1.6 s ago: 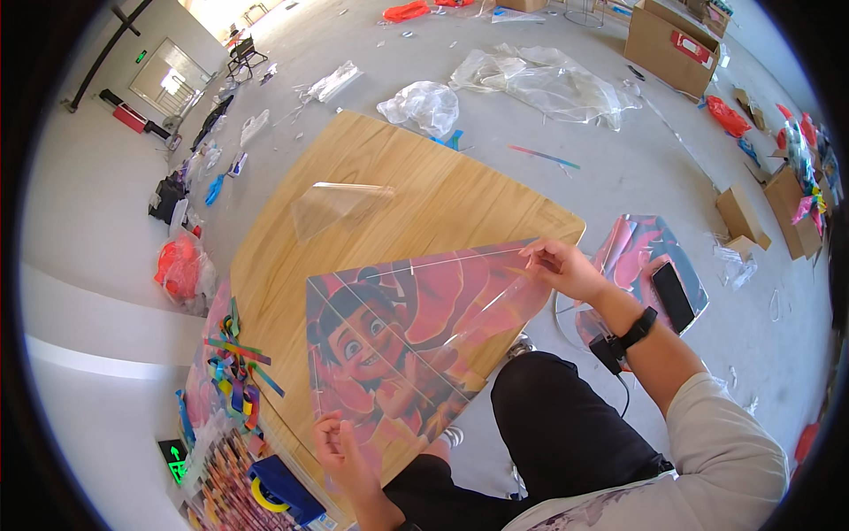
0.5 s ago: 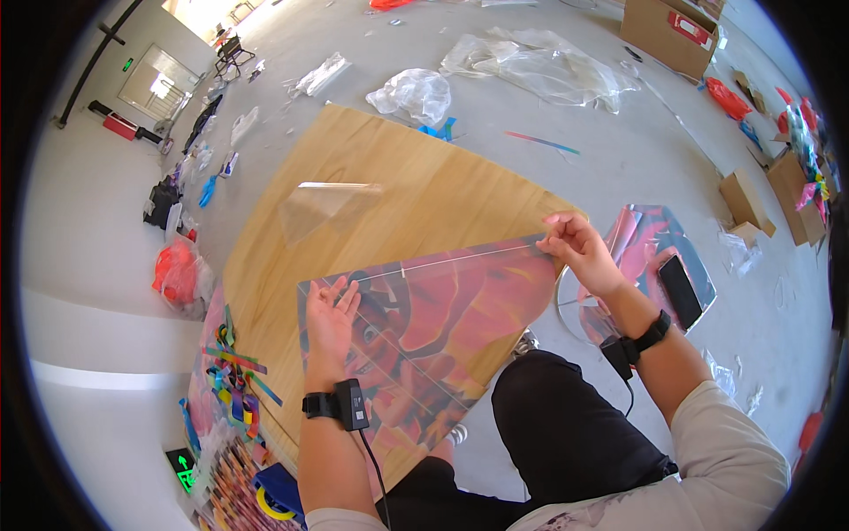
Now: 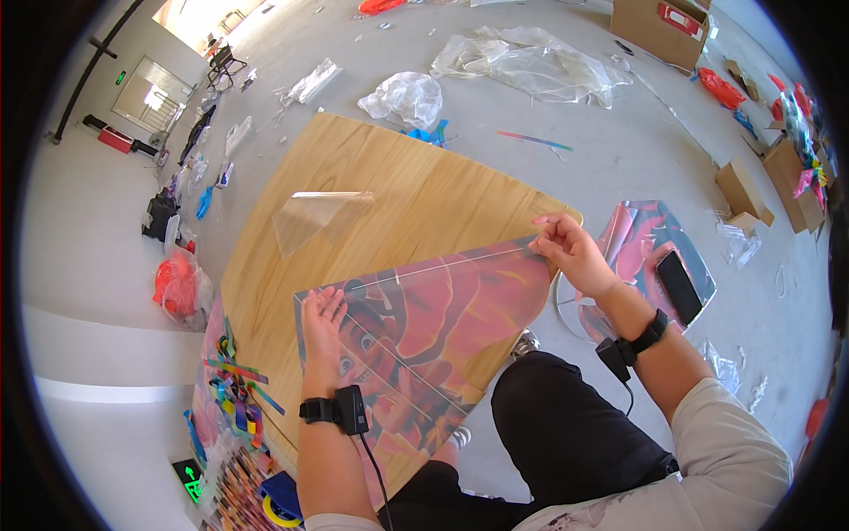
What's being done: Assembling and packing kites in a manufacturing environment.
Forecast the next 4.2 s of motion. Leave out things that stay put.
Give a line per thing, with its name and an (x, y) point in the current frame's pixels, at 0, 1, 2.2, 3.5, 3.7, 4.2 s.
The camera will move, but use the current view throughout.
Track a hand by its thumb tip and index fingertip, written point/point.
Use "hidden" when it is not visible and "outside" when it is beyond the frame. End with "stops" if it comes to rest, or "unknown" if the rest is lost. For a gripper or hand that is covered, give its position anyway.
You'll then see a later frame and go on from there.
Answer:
left hand: (306, 292)/(321, 296) (318, 287)/(325, 289) (318, 285)/(324, 288) (342, 286)/(338, 294) stops

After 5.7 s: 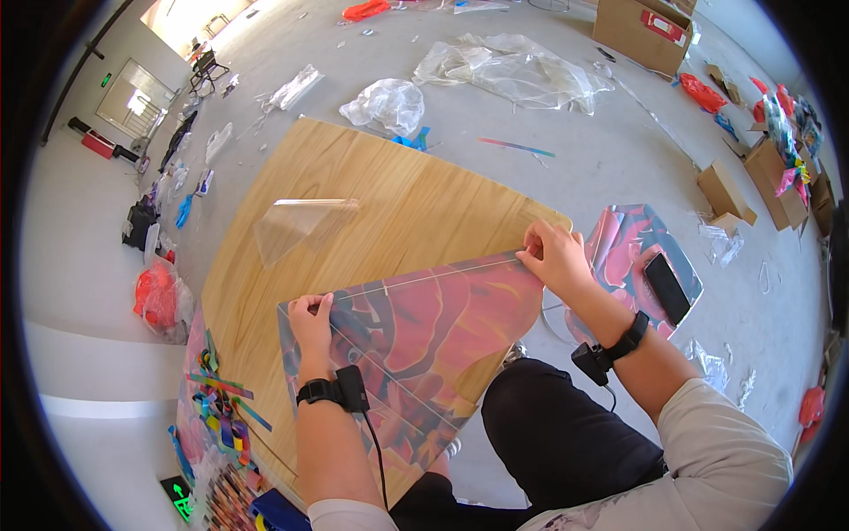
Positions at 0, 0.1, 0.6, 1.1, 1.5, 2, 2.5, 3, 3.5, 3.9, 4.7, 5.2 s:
pink cartoon-printed kite: (391, 356) (391, 356) (391, 352) (391, 353) (391, 355) (385, 359) (385, 366) (372, 370) (372, 368) (370, 369) (378, 365) (377, 365)
left hand: (329, 296)/(321, 303) (330, 297)/(321, 302) (325, 295)/(318, 292) (344, 307)/(342, 292) (376, 315)/(350, 291) (403, 317)/(355, 282) (414, 321)/(359, 285) (417, 318)/(356, 281) unknown
right hand: (524, 256)/(533, 246) (525, 258)/(534, 247) (529, 256)/(539, 248) (527, 256)/(537, 248) (532, 253)/(538, 245) (528, 286)/(517, 274) (393, 293)/(370, 291) (403, 294)/(376, 287) (433, 285)/(395, 281) (440, 280)/(400, 278) (467, 278)/(428, 273) (499, 270)/(470, 264)

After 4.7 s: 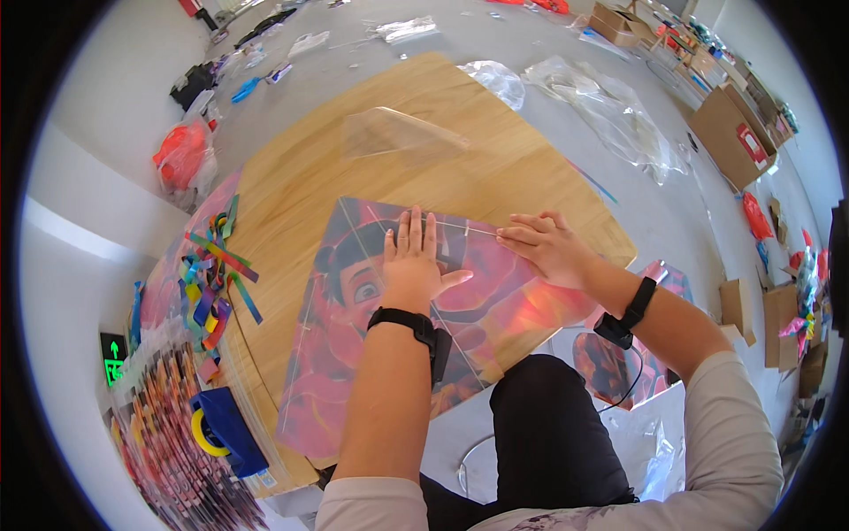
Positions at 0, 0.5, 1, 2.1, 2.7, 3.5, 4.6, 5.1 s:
pink cartoon-printed kite: (407, 303) (410, 302) (425, 295) (438, 294) (434, 295) (422, 295) (439, 298) (442, 300)
right hand: (529, 258)/(501, 237) (562, 263)/(542, 246) (593, 279)/(595, 265) (571, 297)/(566, 278) (539, 274)/(527, 257) (540, 301)/(527, 281) (600, 276)/(604, 264) (596, 277)/(596, 268)

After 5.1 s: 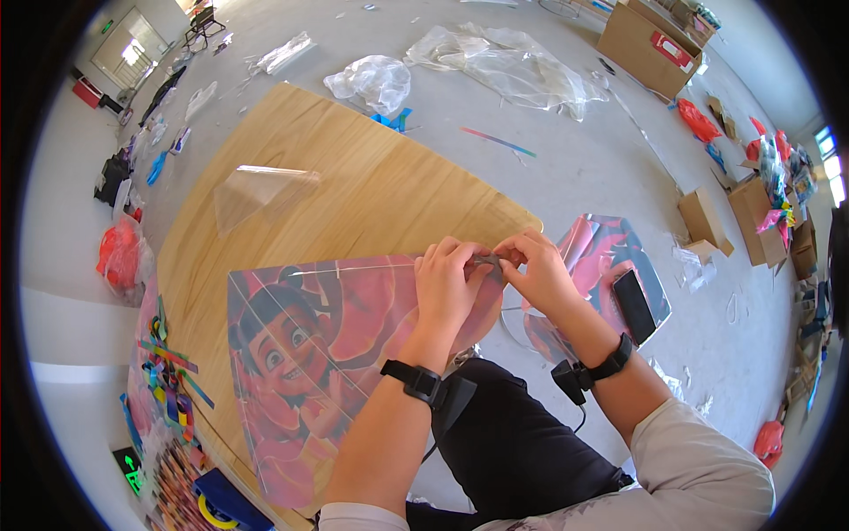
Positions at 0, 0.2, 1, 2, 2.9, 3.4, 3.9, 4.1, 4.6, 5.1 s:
pink cartoon-printed kite: (342, 345) (342, 346) (338, 345) (337, 346) (332, 347) (331, 348) (322, 352) (324, 350) (330, 346) (334, 347)
left hand: (487, 267)/(483, 256) (488, 266)/(484, 255) (487, 262)/(484, 257) (479, 256)/(477, 253) (391, 267)/(371, 238) (425, 282)/(388, 239) unknown
right hand: (506, 265)/(503, 256) (505, 266)/(503, 254) (501, 254)/(506, 252) (492, 251)/(499, 249) (487, 250)/(496, 254) (486, 252)/(494, 258) (463, 249)/(469, 254) (467, 241)/(469, 247) (496, 242)/(502, 248) (494, 254)/(504, 261)

